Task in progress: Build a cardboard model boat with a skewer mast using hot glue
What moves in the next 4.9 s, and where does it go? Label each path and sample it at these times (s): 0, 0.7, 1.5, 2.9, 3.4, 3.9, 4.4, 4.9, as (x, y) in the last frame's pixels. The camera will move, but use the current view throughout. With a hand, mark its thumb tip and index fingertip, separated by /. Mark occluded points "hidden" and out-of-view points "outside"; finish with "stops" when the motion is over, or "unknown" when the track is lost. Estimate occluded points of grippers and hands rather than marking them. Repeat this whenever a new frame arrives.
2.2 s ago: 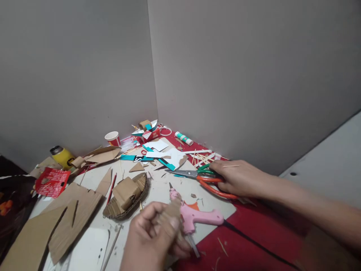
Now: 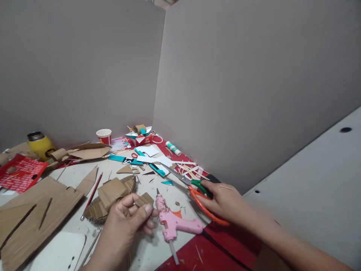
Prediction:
pink hot glue gun: (173, 221) (173, 221) (173, 221) (171, 221) (190, 197) (153, 200) (150, 207) (152, 207)
scissors with green and orange handles: (192, 184) (196, 197) (181, 214) (184, 183) stops
small brown cardboard piece: (145, 201) (143, 197) (143, 203) (151, 223) (123, 218) (122, 212) stops
left hand: (155, 203)/(148, 210) (148, 199)/(137, 198) (152, 207)/(137, 207) (161, 222)/(153, 230) (128, 221)/(125, 227) (124, 217)/(121, 223) (120, 223)/(123, 223) (117, 223)/(120, 224)
right hand: (195, 192)/(201, 192) (194, 210)/(203, 210) (186, 237)/(192, 230) (189, 228)/(174, 214) (188, 208)/(197, 233) (152, 206)/(145, 217) (146, 214)/(153, 219) (147, 214)/(150, 218)

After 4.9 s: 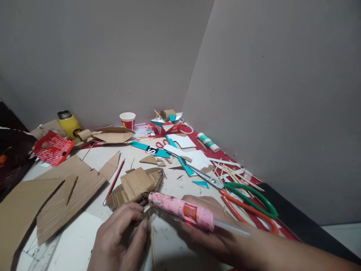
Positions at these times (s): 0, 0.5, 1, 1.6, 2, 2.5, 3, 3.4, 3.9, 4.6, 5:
pink hot glue gun: (183, 212) (184, 212) (203, 205) (204, 218) stops
brown cardboard model boat: (136, 187) (136, 187) (136, 187) (136, 187) (137, 187) (137, 187) (140, 184) (140, 182) (141, 182) (141, 182) (141, 175)
small brown cardboard piece: (147, 213) (146, 213) (146, 209) (158, 220) (154, 196) (155, 192) (154, 185) (152, 182) (151, 181) (150, 180) (149, 178)
left hand: (141, 221)/(145, 226) (142, 220)/(146, 225) (143, 216)/(143, 223) (158, 227)/(157, 238) (130, 199)/(111, 179) (130, 205)/(113, 178) (133, 191)/(144, 172) (137, 190)/(143, 168) (137, 189)/(146, 169) (136, 189)/(143, 167) (135, 186)/(142, 183)
right hand: (181, 223)/(184, 227) (182, 223)/(178, 224) (210, 212)/(200, 208) (156, 222)/(167, 229) (150, 195)/(164, 209) (156, 187)/(164, 197) (152, 180)/(163, 187) (151, 177)/(160, 185) (148, 176)/(158, 186) (157, 189)/(156, 188) (155, 186)/(157, 189)

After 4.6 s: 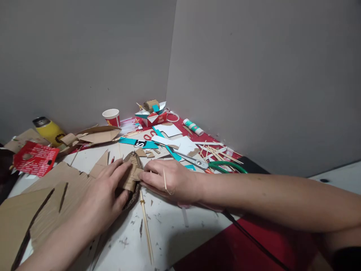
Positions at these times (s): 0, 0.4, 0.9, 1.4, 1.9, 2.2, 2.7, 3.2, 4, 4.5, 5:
brown cardboard model boat: (130, 178) (129, 172) (126, 170) (126, 170) (125, 177) stops
small brown cardboard piece: (138, 175) (137, 173) (136, 170) (135, 169) (138, 167) stops
left hand: (125, 185)/(130, 164) (125, 183)/(131, 178) (124, 185)/(129, 182) (124, 185)/(130, 181) (117, 194)/(119, 176) (105, 199)/(98, 184) (124, 190)/(106, 174) (129, 220)/(114, 197) (181, 269)/outside (166, 262)/(175, 267) (149, 235)/(142, 260)
right hand: (144, 182)/(144, 181) (142, 179)/(145, 182) (139, 175)/(143, 177) (138, 177)/(140, 176) (166, 173)/(163, 170) (186, 186)/(181, 185) (196, 193)/(189, 197) (222, 194)/(210, 188) outside outside outside

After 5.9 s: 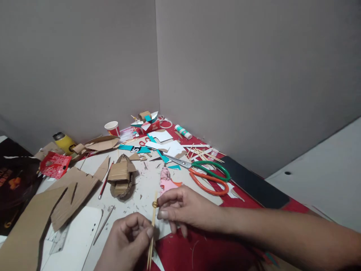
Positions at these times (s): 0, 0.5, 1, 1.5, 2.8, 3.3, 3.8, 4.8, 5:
tied pair of wooden skewers: (153, 230) (163, 233) (167, 225) (175, 229) (195, 164) (190, 162) (188, 159) (183, 182) (183, 183)
brown cardboard triangle: (134, 157) (134, 157) (134, 157) (134, 157) (135, 155) (136, 151) (152, 155) (156, 185) (156, 183)
left hand: (156, 225)/(150, 239) (164, 235)/(161, 247) (159, 248)/(157, 246) (147, 237)/(155, 233) (134, 154)/(133, 151) (140, 148)/(139, 146) (150, 155)/(150, 157) (143, 200)/(152, 193) (144, 198)/(153, 189)
right hand: (158, 216)/(156, 212) (157, 224)/(159, 222) (161, 225)/(158, 226) (161, 217)/(163, 223) (192, 156)/(191, 169) (188, 154)/(188, 166) (186, 152)/(185, 164) (183, 182)/(178, 185) (186, 182)/(181, 185)

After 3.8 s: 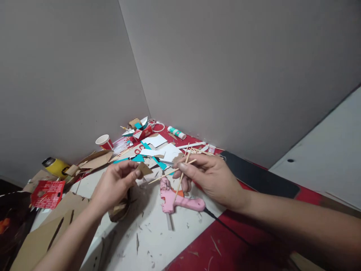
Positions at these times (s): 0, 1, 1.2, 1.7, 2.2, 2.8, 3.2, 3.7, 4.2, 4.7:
tied pair of wooden skewers: (180, 172) (180, 201) (179, 202) (178, 220) (178, 227) stops
brown cardboard triangle: (144, 169) (153, 204) (153, 203) (153, 208) (162, 216) (167, 228) (170, 238) (170, 241) (168, 237) (167, 233)
corrugated cardboard scrap: hidden hidden hidden hidden hidden hidden (58, 225) (57, 222) (53, 226) (46, 227)
left hand: (142, 170)/(143, 171) (141, 225)/(150, 216) (142, 223)/(150, 212) (149, 208)/(146, 198) (137, 200)/(141, 217) (81, 197)/(81, 187) (67, 221)/(60, 224) (62, 219)/(62, 215) (60, 216)/(60, 220) (50, 229)/(47, 213)
right hand: (176, 165)/(178, 176) (179, 200)/(174, 205) (183, 199)/(177, 205) (163, 192)/(169, 208) (159, 210)/(177, 220) (163, 217)/(182, 233) (166, 222)/(186, 239) (165, 224)/(186, 240) unknown

